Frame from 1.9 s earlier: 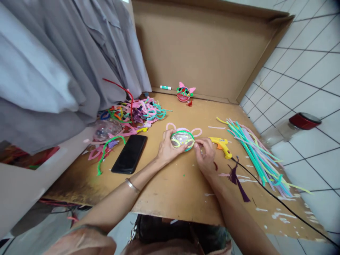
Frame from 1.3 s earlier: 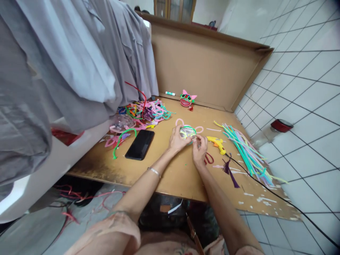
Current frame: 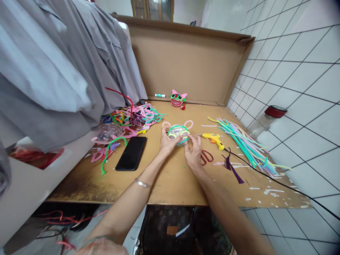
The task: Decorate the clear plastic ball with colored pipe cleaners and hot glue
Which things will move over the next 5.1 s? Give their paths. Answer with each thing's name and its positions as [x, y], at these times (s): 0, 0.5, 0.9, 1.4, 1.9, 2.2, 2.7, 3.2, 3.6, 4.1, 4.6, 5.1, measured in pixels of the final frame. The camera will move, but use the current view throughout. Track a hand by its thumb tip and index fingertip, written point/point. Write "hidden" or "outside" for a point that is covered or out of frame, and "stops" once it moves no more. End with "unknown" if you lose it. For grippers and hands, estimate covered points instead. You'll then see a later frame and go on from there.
clear plastic ball decorated with pipe cleaners: [178, 135] [179, 134] [180, 134] [187, 136] [182, 139] [180, 140] [179, 141] [181, 139] stops
yellow hot glue gun: [214, 139] [214, 139] [214, 139] [214, 139] [214, 139] [214, 139] [214, 139] [214, 139] [212, 137] [210, 130] [204, 132] [203, 131]
left hand: [181, 136]/[170, 128] [182, 137]/[171, 128] [181, 136]/[174, 128] [185, 138]/[181, 132] [176, 128]/[171, 130] [182, 133]/[181, 133] [182, 135]/[180, 134] [181, 134]/[177, 134] [185, 137]/[180, 132] [182, 135]/[178, 134] stops
right hand: [187, 143]/[185, 136] [184, 145]/[181, 135] [183, 143]/[184, 133] [187, 141]/[190, 132] [183, 147]/[181, 135] [183, 148]/[178, 136] [183, 148]/[178, 135] [200, 137]/[203, 128] [210, 141]/[218, 141] [209, 138]/[213, 134] [205, 139]/[207, 138] [204, 140]/[206, 138]

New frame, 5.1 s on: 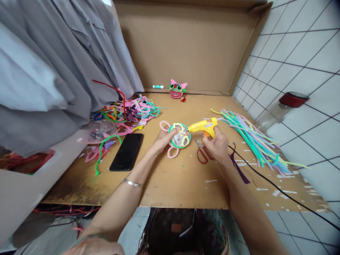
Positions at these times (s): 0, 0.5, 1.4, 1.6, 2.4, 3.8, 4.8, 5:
yellow hot glue gun: [205, 126] [204, 126] [205, 126] [205, 125] [216, 134] [220, 136] stops
right hand: [205, 136]/[208, 134] [205, 135]/[207, 134] [207, 135]/[209, 135] [207, 135]/[209, 134] [212, 133]/[219, 127] [187, 135]/[182, 134] [187, 136]/[184, 137] [184, 135]/[184, 136]

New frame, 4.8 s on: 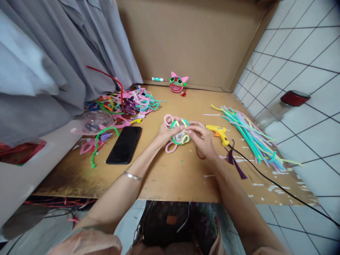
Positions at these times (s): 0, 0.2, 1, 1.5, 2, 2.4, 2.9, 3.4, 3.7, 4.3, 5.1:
clear plastic ball decorated with pipe cleaners: [180, 132] [180, 132] [181, 132] [181, 132] [184, 131] [184, 129] [185, 128] [187, 127] [187, 126] [182, 126] [182, 126]
left hand: [184, 128]/[179, 121] [184, 128]/[179, 121] [185, 128]/[179, 122] [184, 128]/[179, 122] [183, 128]/[174, 120] [184, 123]/[175, 123] [180, 140]/[182, 118] [186, 140]/[181, 119] [188, 137]/[184, 119] [181, 131]/[179, 118] [180, 130]/[178, 117]
right hand: [188, 131]/[184, 132] [185, 130]/[184, 131] [185, 127]/[188, 127] [184, 128]/[189, 125] [190, 127]/[195, 122] [190, 125]/[193, 120] [194, 124]/[196, 119] [197, 124]/[198, 119] [196, 124]/[199, 119] [192, 127]/[194, 122] [191, 127]/[192, 125]

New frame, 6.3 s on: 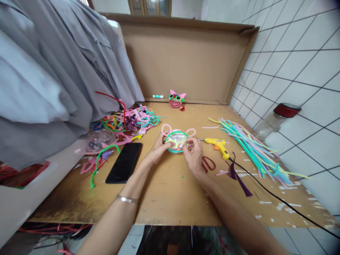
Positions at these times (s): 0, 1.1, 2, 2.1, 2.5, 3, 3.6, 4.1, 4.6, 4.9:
left hand: [174, 144]/[171, 132] [176, 143]/[167, 132] [175, 143]/[165, 128] [176, 144]/[164, 127] [177, 143]/[163, 127] [178, 143]/[163, 127] [176, 143]/[162, 126] [173, 141]/[160, 126] stops
right hand: [186, 144]/[186, 143] [183, 145]/[183, 143] [182, 144]/[182, 143] [182, 144]/[182, 143] [182, 144]/[182, 143] [181, 144]/[180, 144] [180, 144]/[179, 143] [190, 142]/[188, 140] [218, 144]/[219, 142] [221, 149]/[220, 142]

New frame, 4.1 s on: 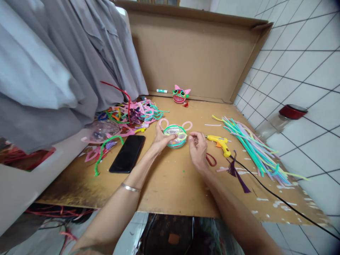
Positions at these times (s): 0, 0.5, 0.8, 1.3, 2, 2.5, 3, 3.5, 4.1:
yellow hot glue gun: [219, 142] [217, 140] [217, 140] [228, 138] stops
left hand: [176, 136]/[163, 120] [175, 134]/[161, 121] [176, 135]/[162, 121] [176, 135]/[162, 121] [180, 137]/[165, 123] [178, 136]/[166, 121] [180, 137]/[167, 122] [179, 137]/[167, 122] [178, 132]/[170, 121]
right hand: [193, 137]/[190, 136] [220, 142]/[221, 140] [222, 147]/[222, 141] [215, 143]/[216, 142] [197, 139]/[201, 133] [181, 139]/[190, 126] [183, 137]/[191, 127] [181, 138]/[187, 128] [183, 138]/[184, 135]

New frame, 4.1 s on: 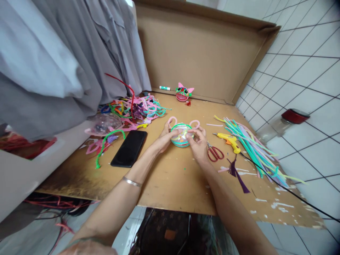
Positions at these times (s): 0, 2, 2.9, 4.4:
left hand: [182, 130]/[174, 118] [180, 138]/[176, 120] [161, 120]/[173, 120] [165, 131]/[167, 134]
right hand: [186, 135]/[187, 133] [192, 135]/[191, 134] [200, 134]/[203, 131] [198, 155]/[195, 156]

